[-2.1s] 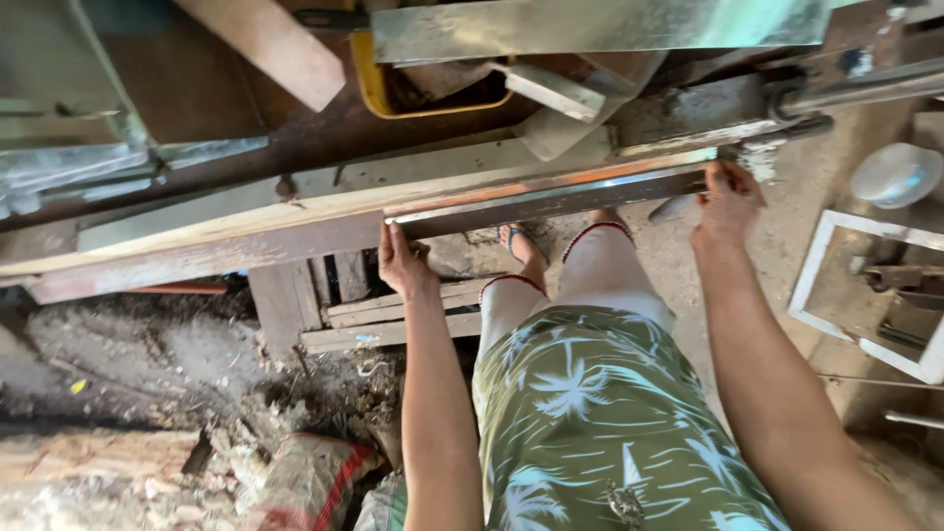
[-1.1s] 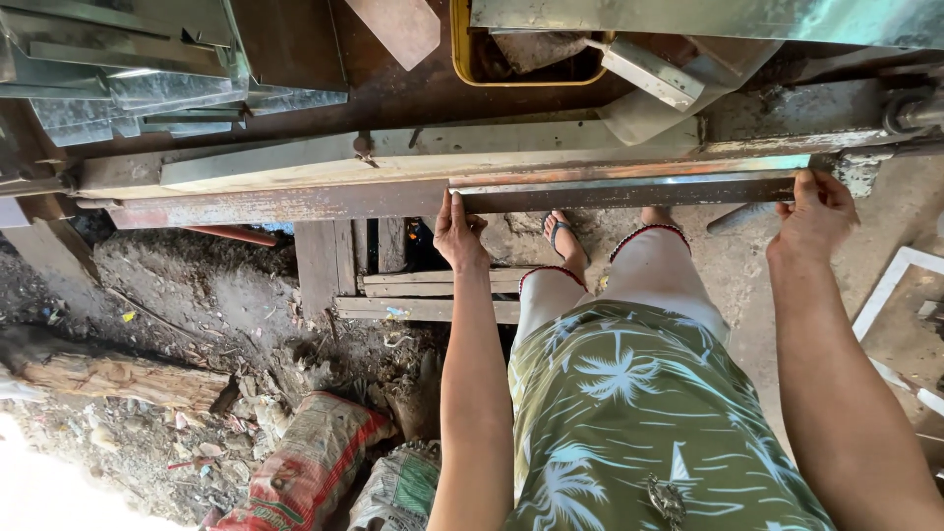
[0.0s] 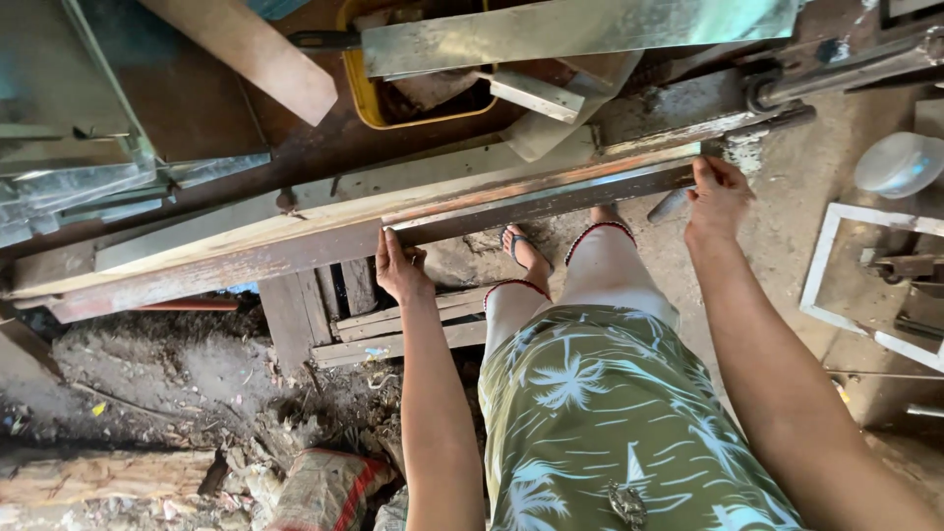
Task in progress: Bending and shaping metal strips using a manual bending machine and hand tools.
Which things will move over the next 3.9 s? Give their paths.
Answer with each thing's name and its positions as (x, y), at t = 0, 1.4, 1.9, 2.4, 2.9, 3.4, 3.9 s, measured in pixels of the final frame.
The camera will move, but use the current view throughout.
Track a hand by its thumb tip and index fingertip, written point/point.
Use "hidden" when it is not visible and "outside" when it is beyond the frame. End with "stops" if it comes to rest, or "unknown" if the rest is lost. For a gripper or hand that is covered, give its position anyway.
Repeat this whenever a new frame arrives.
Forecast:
left hand: (388, 233)/(386, 227) (380, 238)/(376, 229) (511, 216)/(455, 195) (513, 225)/(464, 198) (513, 227)/(465, 201) (515, 219)/(460, 194) (521, 213)/(464, 184)
right hand: (700, 160)/(709, 160) (745, 167)/(755, 160) unknown

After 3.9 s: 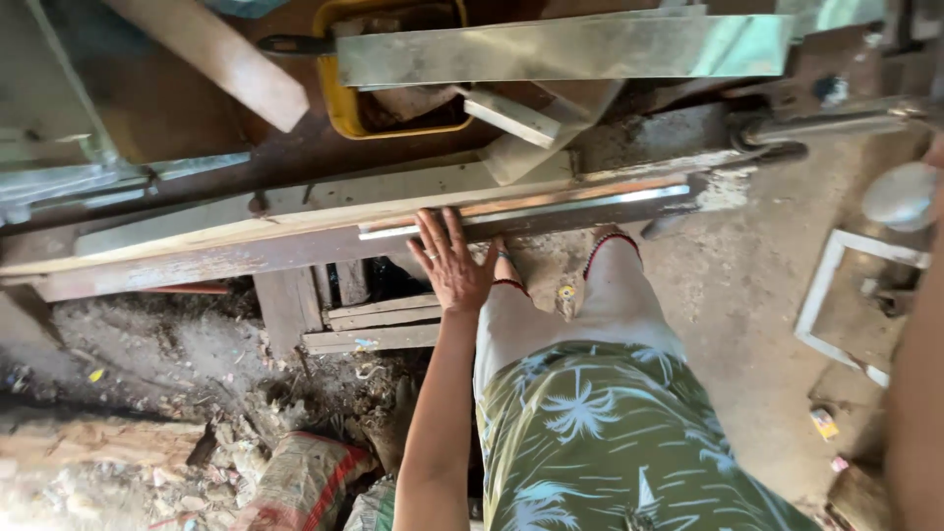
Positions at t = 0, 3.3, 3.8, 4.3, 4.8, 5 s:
narrow galvanized metal strip: (527, 211) (563, 242) (385, 279) (367, 256) (353, 249) (349, 247)
left hand: (499, 238)/(444, 205) (511, 274)/(511, 265) (353, 304)/(349, 297) (346, 284)/(333, 267) (360, 278)/(312, 258) (367, 267)/(316, 252)

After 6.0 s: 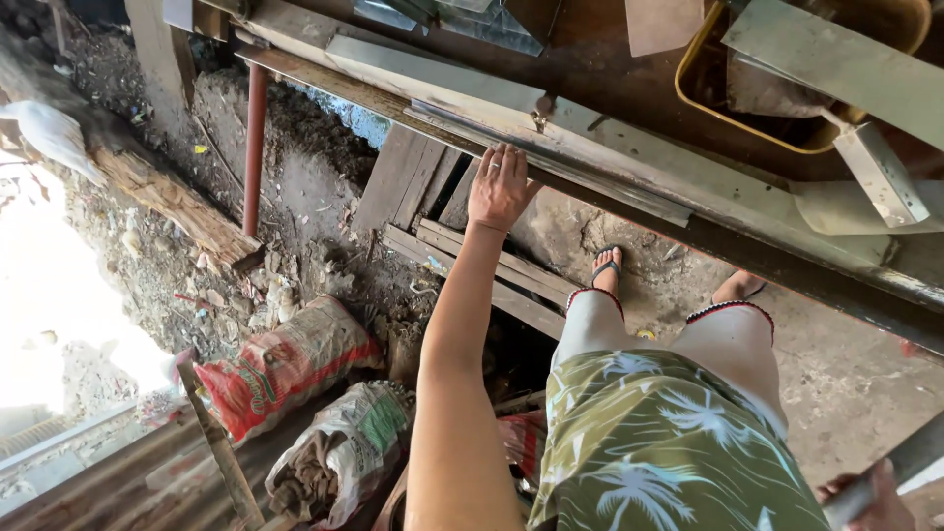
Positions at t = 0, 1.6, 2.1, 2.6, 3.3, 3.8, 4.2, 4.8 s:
narrow galvanized metal strip: (546, 162) (541, 168) (536, 176) (535, 173) (643, 236) (809, 324) (843, 346) (838, 420)
long hinged bending leaf with handles: (583, 193) (569, 230) (567, 230) (565, 230) (574, 201) (608, 218) stops
left hand: (542, 179)/(518, 148) (512, 175)/(510, 150) (513, 179)/(512, 158) (512, 174)/(511, 155) (607, 241)/(621, 222) (708, 315)/(734, 301) (732, 347)/(721, 295) (856, 442)/(866, 409)
right hand: (887, 463)/(844, 480) (821, 435)/(820, 452) unknown

